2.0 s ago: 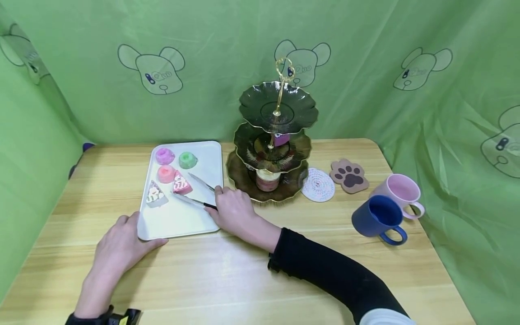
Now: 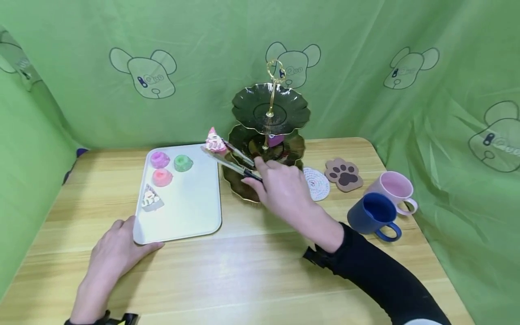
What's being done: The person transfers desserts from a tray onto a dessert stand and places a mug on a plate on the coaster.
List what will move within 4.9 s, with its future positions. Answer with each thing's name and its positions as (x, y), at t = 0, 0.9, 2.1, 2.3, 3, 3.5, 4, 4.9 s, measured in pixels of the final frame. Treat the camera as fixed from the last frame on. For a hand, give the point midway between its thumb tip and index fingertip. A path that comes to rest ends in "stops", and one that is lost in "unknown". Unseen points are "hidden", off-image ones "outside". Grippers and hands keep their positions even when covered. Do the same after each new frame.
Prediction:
metal tongs with black grips: (245, 167) (274, 158) (273, 159) (275, 160) (240, 194) (209, 209) (189, 210) (179, 207)
pink cake slice: (215, 143) (249, 138) stops
right hand: (251, 168) (281, 162) (282, 165) (283, 161) (249, 196) (217, 211) (197, 212) (188, 210)

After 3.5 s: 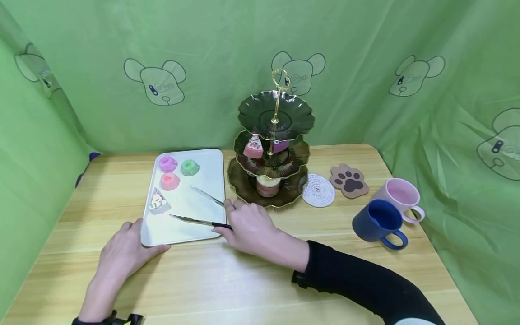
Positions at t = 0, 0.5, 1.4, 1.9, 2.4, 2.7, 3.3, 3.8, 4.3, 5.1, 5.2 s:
metal tongs with black grips: (214, 212) (195, 214) (185, 210) (192, 205) (204, 199) (221, 195) (259, 185) (299, 181) (305, 178) (299, 174) (299, 173)
white cake slice: (158, 202) (158, 202) (160, 200) (166, 196) (174, 188) (190, 180) (223, 164) (262, 159) (273, 157) stops
right hand: (223, 214) (203, 215) (194, 213) (201, 210) (212, 205) (229, 199) (264, 188) (302, 182) (310, 183) (305, 177) (305, 178)

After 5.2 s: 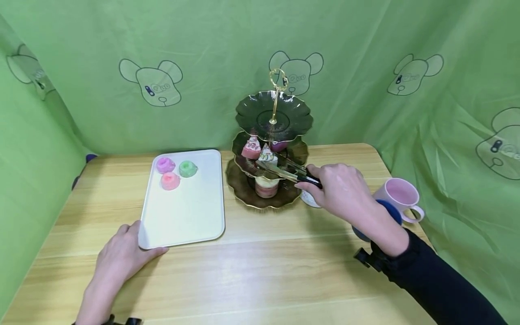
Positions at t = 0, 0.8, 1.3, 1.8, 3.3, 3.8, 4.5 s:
metal tongs with black grips: (297, 174) (309, 183) (271, 198) (236, 201) (203, 180) (204, 180) (209, 177)
right hand: (304, 179) (314, 190) (277, 199) (245, 201) (213, 187) (214, 185) (219, 185)

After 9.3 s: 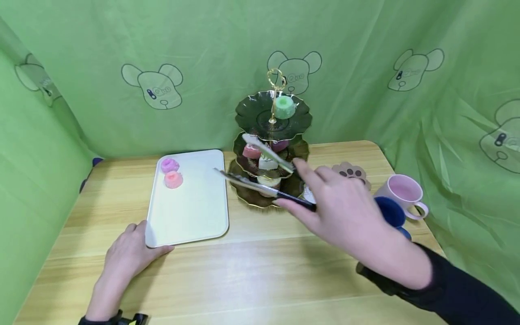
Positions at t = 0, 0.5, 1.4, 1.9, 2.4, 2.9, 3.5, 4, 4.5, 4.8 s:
metal tongs with black grips: (278, 181) (226, 202) (198, 190) (192, 187) (192, 186) (198, 185) (213, 172) (251, 142) (286, 124) (285, 122)
peach-pink round cake: (173, 179) (173, 179) (173, 179) (173, 179) (173, 179) (178, 180) (182, 161) (206, 123) (248, 103) (251, 105)
right hand: (288, 180) (234, 203) (207, 197) (202, 192) (201, 193) (207, 192) (223, 181) (258, 149) (294, 128) (294, 130)

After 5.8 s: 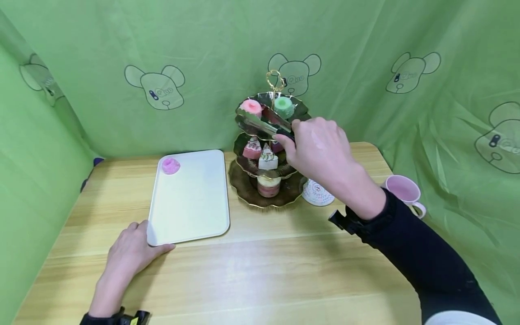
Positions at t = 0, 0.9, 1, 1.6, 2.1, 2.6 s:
metal tongs with black grips: (279, 125) (276, 125) (276, 125) (274, 125) (273, 123) (267, 116)
right hand: (291, 142) (287, 138) (287, 138) (284, 139) (285, 130) (277, 124)

